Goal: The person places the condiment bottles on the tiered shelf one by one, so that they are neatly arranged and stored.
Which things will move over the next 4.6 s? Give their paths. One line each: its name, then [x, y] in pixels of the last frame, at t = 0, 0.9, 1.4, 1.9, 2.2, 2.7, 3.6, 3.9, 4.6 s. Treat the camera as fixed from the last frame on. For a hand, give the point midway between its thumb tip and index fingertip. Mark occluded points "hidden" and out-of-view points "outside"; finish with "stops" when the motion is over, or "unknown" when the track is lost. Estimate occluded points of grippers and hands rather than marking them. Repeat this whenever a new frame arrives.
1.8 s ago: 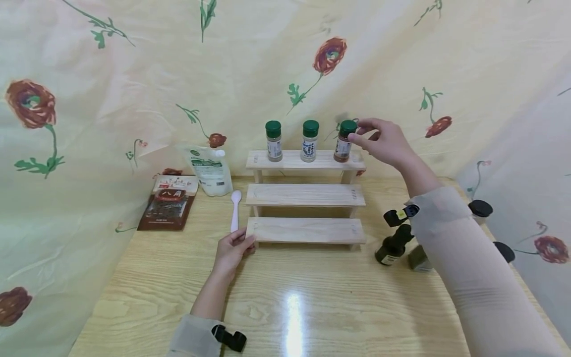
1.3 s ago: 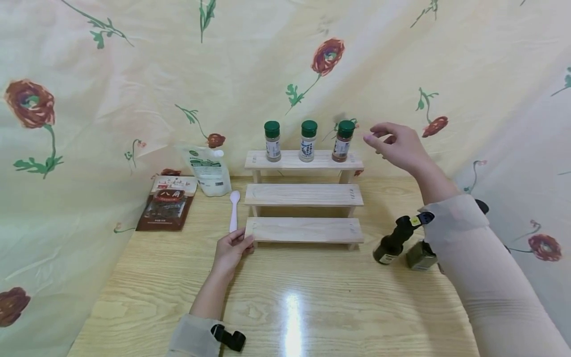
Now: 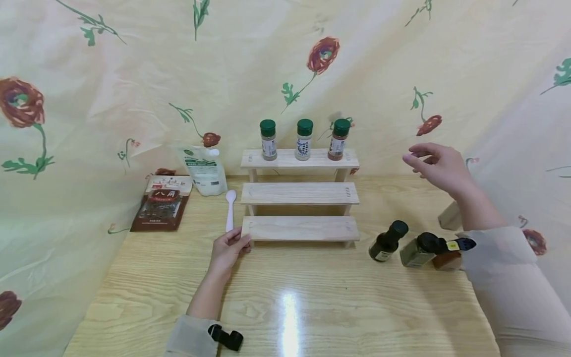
black-capped jar of beige spice: [452, 216] [452, 216] [452, 216] [452, 216] [468, 212] [466, 212] [463, 202] [458, 195] [439, 185]
right hand: [416, 154] [452, 176] [467, 189] [476, 197] [475, 201] [477, 205] [469, 191] [460, 183] [435, 173]

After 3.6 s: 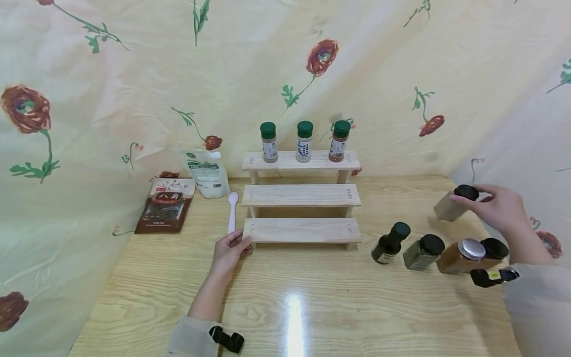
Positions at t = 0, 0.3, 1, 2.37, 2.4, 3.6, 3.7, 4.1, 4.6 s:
black-capped jar of beige spice: [455, 203] [447, 197] [424, 186] [367, 179] [365, 179] [317, 179] [314, 179] [299, 180] [283, 180]
right hand: [474, 192] [464, 184] [437, 174] [375, 169] [374, 168] [323, 167] [320, 167] [304, 168] [286, 167]

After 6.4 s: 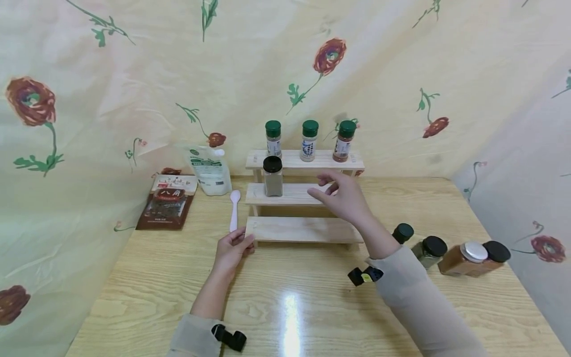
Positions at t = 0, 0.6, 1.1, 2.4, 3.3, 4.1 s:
dark sauce bottle: [400, 236] [400, 236] [400, 236] [394, 246] [395, 220] [377, 196]
right hand: [321, 184] [349, 198] [378, 205] [406, 238] [412, 213] [394, 185]

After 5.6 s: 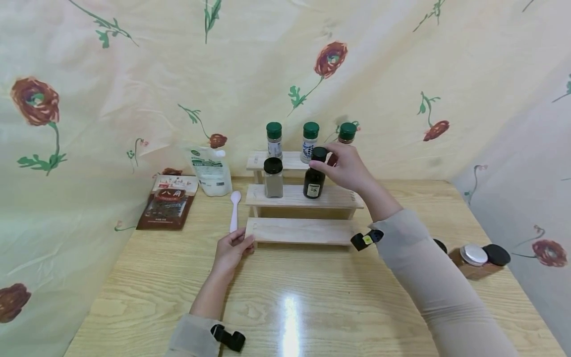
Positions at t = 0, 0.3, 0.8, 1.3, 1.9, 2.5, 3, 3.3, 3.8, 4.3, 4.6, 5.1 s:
black-capped jar of green herbs: [440, 247] [440, 247] [440, 247] [440, 247] [440, 247] [440, 247] [440, 247] [430, 255] [425, 255] [415, 249] [414, 233] [401, 211]
right hand: [323, 163] [321, 162] [343, 171] [373, 190] [399, 201] [429, 216] [443, 230] [439, 241] [432, 248] [425, 242] [424, 226] [413, 202]

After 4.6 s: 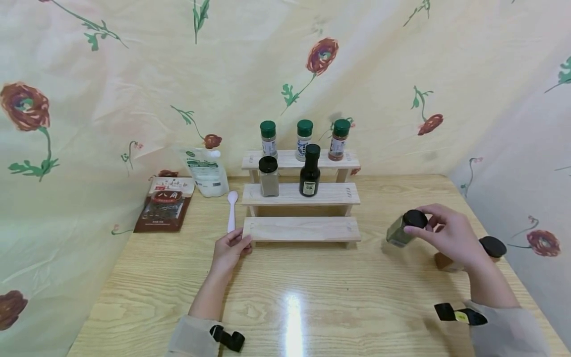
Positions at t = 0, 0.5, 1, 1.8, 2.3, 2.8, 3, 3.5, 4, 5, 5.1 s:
black-capped jar of green herbs: [406, 228] [394, 206] [378, 191] [357, 181] [345, 177] [340, 176] stops
right hand: [419, 220] [408, 197] [392, 181] [369, 170] [354, 167] [349, 165] [349, 164] [365, 171] [378, 194] [418, 217] [423, 217]

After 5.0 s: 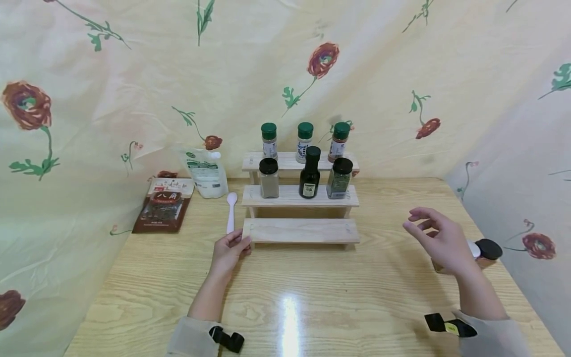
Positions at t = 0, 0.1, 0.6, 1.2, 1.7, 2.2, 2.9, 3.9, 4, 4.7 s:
silver-capped jar of brown spice: [455, 257] [455, 257] [455, 257] [455, 257] [456, 257] [442, 255] [424, 240] [387, 221] [383, 220] [351, 218]
right hand: [416, 219] [421, 219] [449, 229] [467, 237] [464, 247] [453, 246] [436, 232] [399, 212] [394, 211] [361, 210]

